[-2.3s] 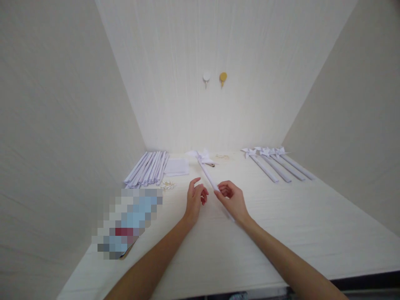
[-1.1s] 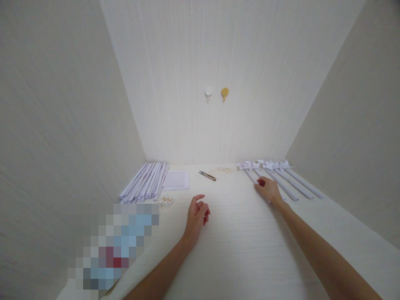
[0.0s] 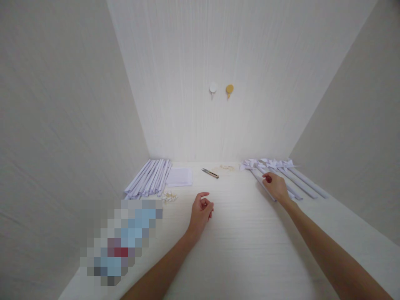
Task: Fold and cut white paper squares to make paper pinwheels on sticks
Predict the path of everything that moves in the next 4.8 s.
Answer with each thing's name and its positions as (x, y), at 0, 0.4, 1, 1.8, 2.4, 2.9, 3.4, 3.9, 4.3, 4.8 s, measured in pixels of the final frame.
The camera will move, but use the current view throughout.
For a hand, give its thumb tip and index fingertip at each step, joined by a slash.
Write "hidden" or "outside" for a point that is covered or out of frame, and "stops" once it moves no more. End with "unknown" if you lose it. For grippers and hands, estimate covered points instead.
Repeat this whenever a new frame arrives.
white paper square: (180, 176) (180, 176) (180, 176) (180, 176) (180, 176) (180, 176) (185, 175) (184, 175) (204, 173) (213, 224)
left hand: (213, 203)/(209, 196) (210, 208)/(208, 196) (210, 209)/(205, 196) (181, 177)/(180, 177) (186, 179)/(181, 177) (187, 179)/(182, 176) (186, 176)/(181, 176) (180, 172)/(180, 173) (203, 173)/(198, 174) (210, 213)/(206, 198)
right hand: (265, 180)/(261, 178) (247, 189)/(242, 187) (218, 208)/(217, 207) (217, 206)/(219, 206) (216, 206)/(218, 206) (215, 207)/(217, 207) (216, 207)/(218, 206) (216, 207)/(218, 206) (232, 194)/(232, 192) (225, 219)/(218, 208)

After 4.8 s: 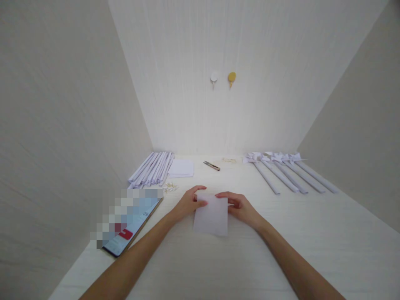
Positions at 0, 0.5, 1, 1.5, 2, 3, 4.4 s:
white paper square: (211, 214) (212, 191) (214, 190) (216, 186) (214, 187) (223, 189) (217, 216)
left hand: (208, 203)/(205, 190) (192, 186)/(201, 186) (201, 193)/(202, 195) (201, 190)/(200, 190) (200, 192)/(197, 193) (219, 210)/(213, 210) (217, 207)/(210, 214)
right hand: (222, 209)/(215, 198) (224, 197)/(222, 196) (224, 195)/(225, 196) (227, 191)/(230, 190) (227, 193)/(231, 193) (220, 195)/(219, 193) (222, 193)/(222, 195)

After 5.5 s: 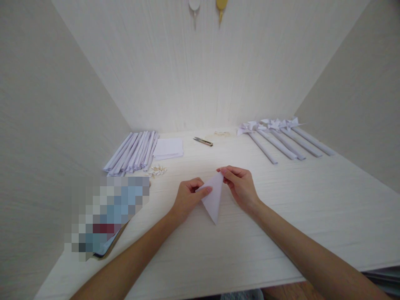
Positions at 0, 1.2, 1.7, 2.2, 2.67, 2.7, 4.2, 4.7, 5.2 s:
white paper square: (213, 196) (198, 186) (205, 170) (203, 169) (204, 174) (204, 174) (206, 177) (200, 176) (200, 177)
left hand: (213, 187)/(204, 196) (203, 178)/(198, 183) (205, 179)/(200, 170) (192, 171)/(193, 168) (194, 172)/(195, 170) (193, 172)/(195, 170) (191, 171)/(191, 168) (181, 164)/(187, 166) (183, 166)/(187, 166)
right hand: (220, 170)/(218, 171) (216, 172)/(212, 177) (223, 164)/(219, 167) (219, 174)/(215, 165) (217, 178)/(215, 174) (217, 178)/(215, 174) (222, 165)/(218, 171) (217, 170)/(211, 167) (217, 170)/(212, 167)

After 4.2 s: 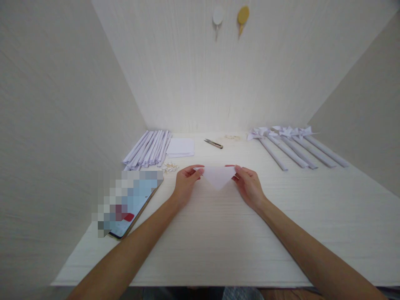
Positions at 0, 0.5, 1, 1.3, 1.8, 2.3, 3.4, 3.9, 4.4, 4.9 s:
left hand: (204, 169)/(203, 166) (195, 161)/(199, 164) (196, 164)/(200, 164) (196, 164)/(200, 164) (196, 164)/(199, 162) (194, 163)/(199, 162) (197, 163)/(201, 164) stops
right hand: (235, 166)/(229, 171) (229, 170)/(223, 167) (229, 170)/(223, 168) (229, 171)/(223, 168) (230, 170)/(225, 169) (229, 171)/(225, 170) (233, 166)/(224, 167) stops

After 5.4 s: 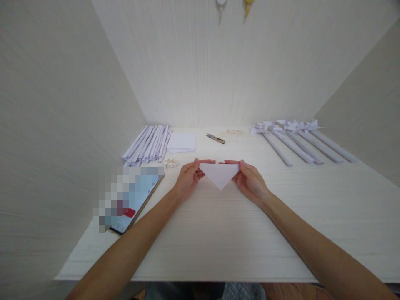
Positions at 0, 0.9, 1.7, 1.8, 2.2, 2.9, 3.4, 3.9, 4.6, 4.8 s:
white paper square: (220, 174) (219, 175) (220, 177) (220, 177) (218, 176) (221, 175) (224, 167) (220, 164) (228, 162) (224, 160)
left hand: (200, 156)/(210, 162) (199, 157)/(209, 163) (202, 157)/(208, 166) (202, 157)/(207, 166) (200, 157)/(204, 166) (205, 160)/(209, 171) (212, 169)/(215, 168) (213, 173)/(211, 172) (223, 170)/(221, 178) (224, 172)/(221, 181)
right hand: (239, 158)/(227, 163) (238, 159)/(227, 165) (238, 160)/(228, 165) (238, 159)/(228, 165) (237, 161)/(225, 168) (240, 161)/(233, 169) (244, 156)/(241, 160) (228, 157)/(236, 164) (226, 164)/(230, 179) (221, 165)/(229, 182)

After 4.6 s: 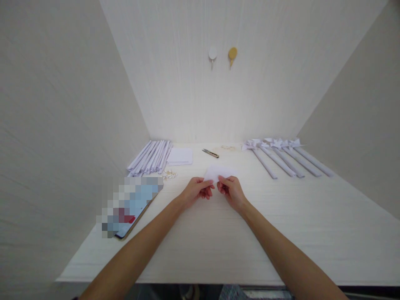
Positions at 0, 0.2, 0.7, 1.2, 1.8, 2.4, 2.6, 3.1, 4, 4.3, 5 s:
white paper square: (218, 173) (215, 172) (215, 175) (217, 175) (214, 175) (203, 173) (207, 173) (214, 164) (215, 173) (212, 174) (193, 167)
left hand: (214, 180)/(212, 188) (214, 182)/(212, 190) (216, 185)/(213, 193) (215, 186)/(213, 193) (209, 181)/(207, 187) (208, 177)/(203, 188) (200, 173)/(196, 183) (200, 175)/(195, 185) (199, 168)/(193, 186) (209, 174)/(202, 192) (195, 166)/(190, 184)
right hand: (216, 175)/(220, 189) (212, 176)/(219, 191) (225, 168)/(233, 183) (241, 161)/(243, 178) (222, 172)/(230, 186) (212, 180)/(219, 192) (216, 178)/(225, 190) (223, 172)/(230, 185) (228, 168)/(236, 185) (221, 171)/(228, 188) (240, 163)/(247, 181)

